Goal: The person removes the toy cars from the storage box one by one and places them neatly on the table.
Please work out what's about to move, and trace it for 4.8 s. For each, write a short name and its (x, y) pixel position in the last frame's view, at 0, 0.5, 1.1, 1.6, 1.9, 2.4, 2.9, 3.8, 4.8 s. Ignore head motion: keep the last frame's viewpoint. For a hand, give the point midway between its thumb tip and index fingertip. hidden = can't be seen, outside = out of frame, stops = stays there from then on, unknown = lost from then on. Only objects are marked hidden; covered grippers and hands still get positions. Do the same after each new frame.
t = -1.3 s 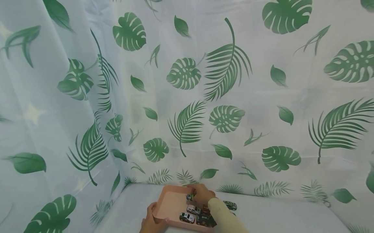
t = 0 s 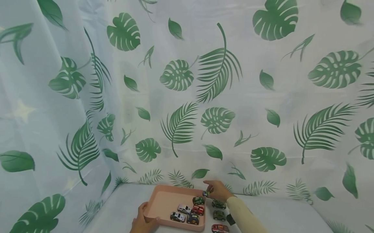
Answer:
blue and lime toy car: (206, 194) (217, 196) (227, 201) (235, 206) (236, 208) (235, 207) (237, 208) (240, 209) (240, 209)
right hand: (212, 189) (223, 192) (232, 197) (240, 202) (241, 205) (240, 203) (227, 194) (197, 190) (188, 201)

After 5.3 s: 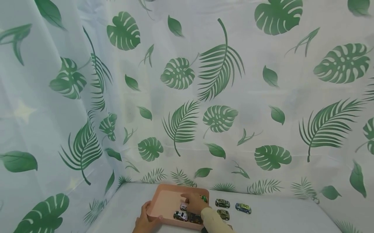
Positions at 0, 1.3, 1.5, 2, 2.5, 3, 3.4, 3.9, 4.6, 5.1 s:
white and pink toy car: (183, 206) (191, 201) (195, 199) (201, 199) (213, 204) (224, 207) (233, 212) (239, 217) (242, 220) (242, 220)
right hand: (191, 202) (196, 196) (200, 194) (206, 193) (218, 199) (229, 204) (237, 207) (243, 213) (241, 207) (228, 199)

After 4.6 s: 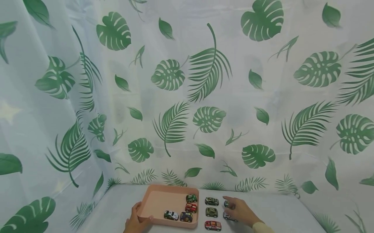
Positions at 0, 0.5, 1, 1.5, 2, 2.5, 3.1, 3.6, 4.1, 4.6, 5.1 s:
white and green toy car: (171, 216) (171, 216) (171, 216) (171, 216) (171, 216) (171, 216) (168, 213) (168, 214) (168, 214) (168, 211) (173, 207)
right hand: (229, 204) (217, 197) (203, 195) (191, 194) (183, 195) (176, 200) (168, 208) (171, 210) (172, 209) (172, 205) (177, 202)

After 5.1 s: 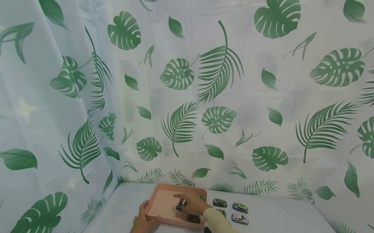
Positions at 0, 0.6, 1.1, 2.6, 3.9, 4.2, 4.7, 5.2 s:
white and green toy car: (181, 207) (186, 207) (196, 204) (226, 218) (238, 229) (239, 230) (244, 231) (244, 231)
right hand: (184, 202) (190, 202) (200, 198) (231, 211) (241, 222) (241, 224) (235, 216) (224, 206)

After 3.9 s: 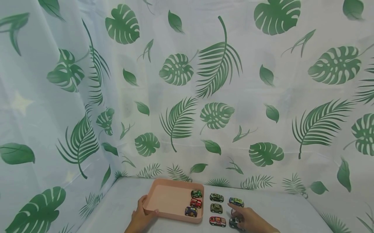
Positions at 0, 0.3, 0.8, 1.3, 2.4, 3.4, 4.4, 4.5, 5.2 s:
right hand: (237, 216) (237, 218) (232, 210) (221, 201) (199, 187) stops

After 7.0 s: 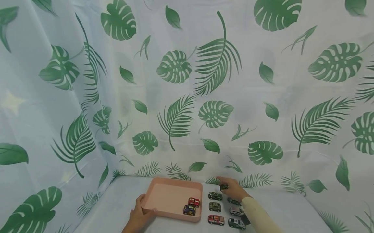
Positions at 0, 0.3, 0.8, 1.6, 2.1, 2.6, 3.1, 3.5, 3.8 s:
dark green toy car: (224, 187) (231, 189) (245, 193) (253, 200) (254, 203) stops
right hand: (225, 185) (233, 187) (246, 190) (254, 199) (255, 202) (252, 195) (242, 187) (228, 186) (220, 185)

